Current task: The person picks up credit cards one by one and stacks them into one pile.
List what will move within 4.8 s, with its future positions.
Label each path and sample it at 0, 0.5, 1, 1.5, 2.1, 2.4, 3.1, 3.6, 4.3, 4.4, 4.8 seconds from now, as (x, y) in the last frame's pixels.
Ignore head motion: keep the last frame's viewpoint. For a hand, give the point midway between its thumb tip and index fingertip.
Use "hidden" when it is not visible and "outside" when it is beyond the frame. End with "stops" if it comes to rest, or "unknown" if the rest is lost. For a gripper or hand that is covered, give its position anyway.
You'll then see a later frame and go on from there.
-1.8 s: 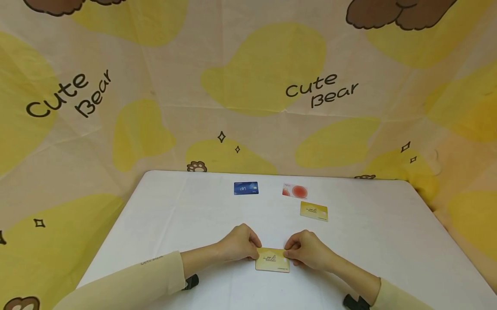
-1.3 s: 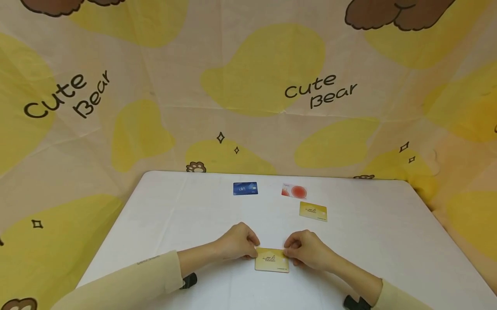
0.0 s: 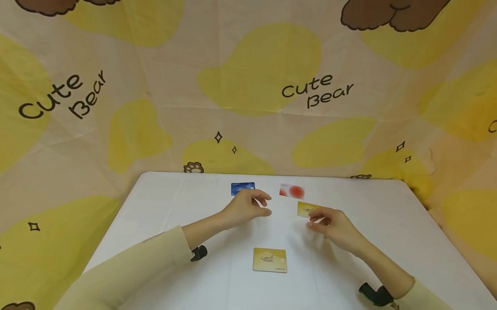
left hand: (268, 208) (281, 202) (288, 198) (293, 199) (298, 207) (298, 208) (298, 209) (298, 210) (298, 209) stops
right hand: (305, 222) (313, 215) (322, 210) (322, 209) (321, 212) stops

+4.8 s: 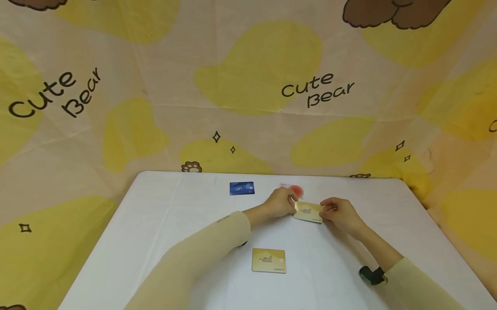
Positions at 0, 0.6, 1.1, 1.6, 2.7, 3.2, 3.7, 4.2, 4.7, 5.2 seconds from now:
yellow credit card: (308, 212) (305, 211) (300, 213) (296, 216) (284, 223) (280, 228) (275, 236) (270, 243) (268, 253) (268, 257)
left hand: (294, 208) (291, 208) (286, 209) (280, 212) (268, 218) (263, 223) (258, 232) (255, 239) (253, 248) (255, 254)
right hand: (318, 211) (316, 211) (311, 212) (306, 214) (295, 220) (292, 225) (286, 233) (282, 241) (278, 250) (278, 255)

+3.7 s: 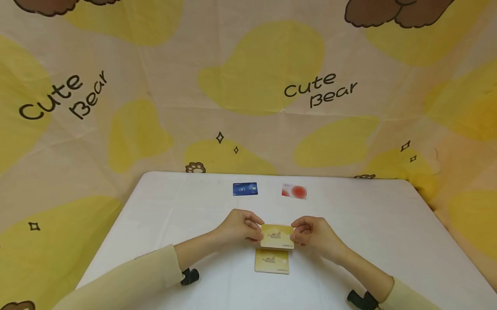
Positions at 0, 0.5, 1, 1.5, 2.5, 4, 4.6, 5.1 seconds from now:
yellow credit card: (277, 237) (273, 244) (271, 253) (271, 257) stops
left hand: (261, 232) (257, 240) (256, 248) (258, 254) (255, 259) (240, 218) (228, 194) (224, 182)
right hand: (288, 234) (284, 241) (281, 250) (281, 255) (281, 258) (281, 225) (276, 198) (269, 184)

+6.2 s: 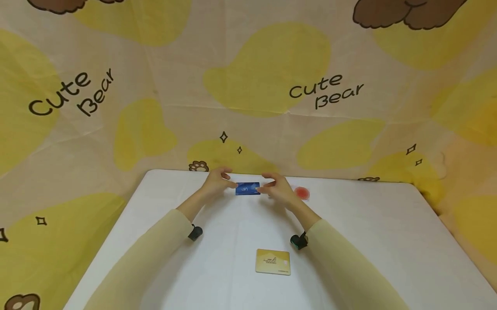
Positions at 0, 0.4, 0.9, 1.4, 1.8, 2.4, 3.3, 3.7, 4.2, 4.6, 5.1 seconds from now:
blue VIP credit card: (248, 189) (248, 189) (248, 188) (248, 188) (248, 188) (248, 188) (251, 188) (254, 189) (259, 191) (263, 193) (267, 199)
left hand: (231, 178) (232, 181) (235, 186) (236, 187) (236, 188) (235, 187) (235, 185) (239, 187) (243, 188) (246, 190) (250, 195)
right hand: (257, 182) (255, 183) (255, 186) (255, 187) (254, 188) (254, 187) (259, 185) (263, 187) (268, 188) (272, 190) (277, 196)

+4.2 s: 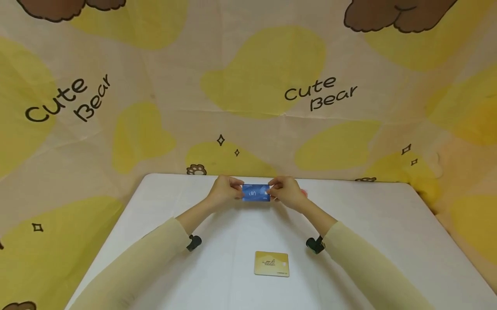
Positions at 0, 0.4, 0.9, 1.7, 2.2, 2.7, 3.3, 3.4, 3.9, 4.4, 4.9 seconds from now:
blue VIP credit card: (256, 193) (260, 195) (264, 201) (268, 211) (269, 217) (271, 223) (272, 239) (272, 241) (273, 251) (271, 260) (271, 262)
left hand: (241, 190) (243, 192) (247, 197) (252, 207) (253, 213) (255, 219) (255, 236) (256, 238) (257, 246) (257, 255) (258, 258)
right hand: (265, 190) (269, 191) (274, 197) (279, 208) (280, 214) (281, 220) (282, 234) (282, 236) (283, 246) (281, 255) (281, 260)

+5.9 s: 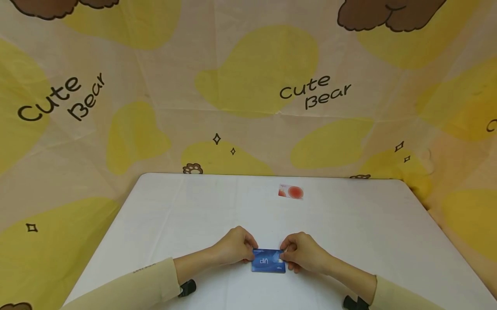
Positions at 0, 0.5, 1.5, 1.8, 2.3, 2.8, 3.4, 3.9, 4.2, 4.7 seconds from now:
left hand: (253, 258) (253, 258) (248, 220) (249, 205) (255, 191) (266, 180) (272, 177) (275, 181) (277, 185) (280, 187)
right hand: (278, 257) (278, 257) (289, 230) (293, 218) (299, 202) (302, 190) (304, 187) (302, 190) stops

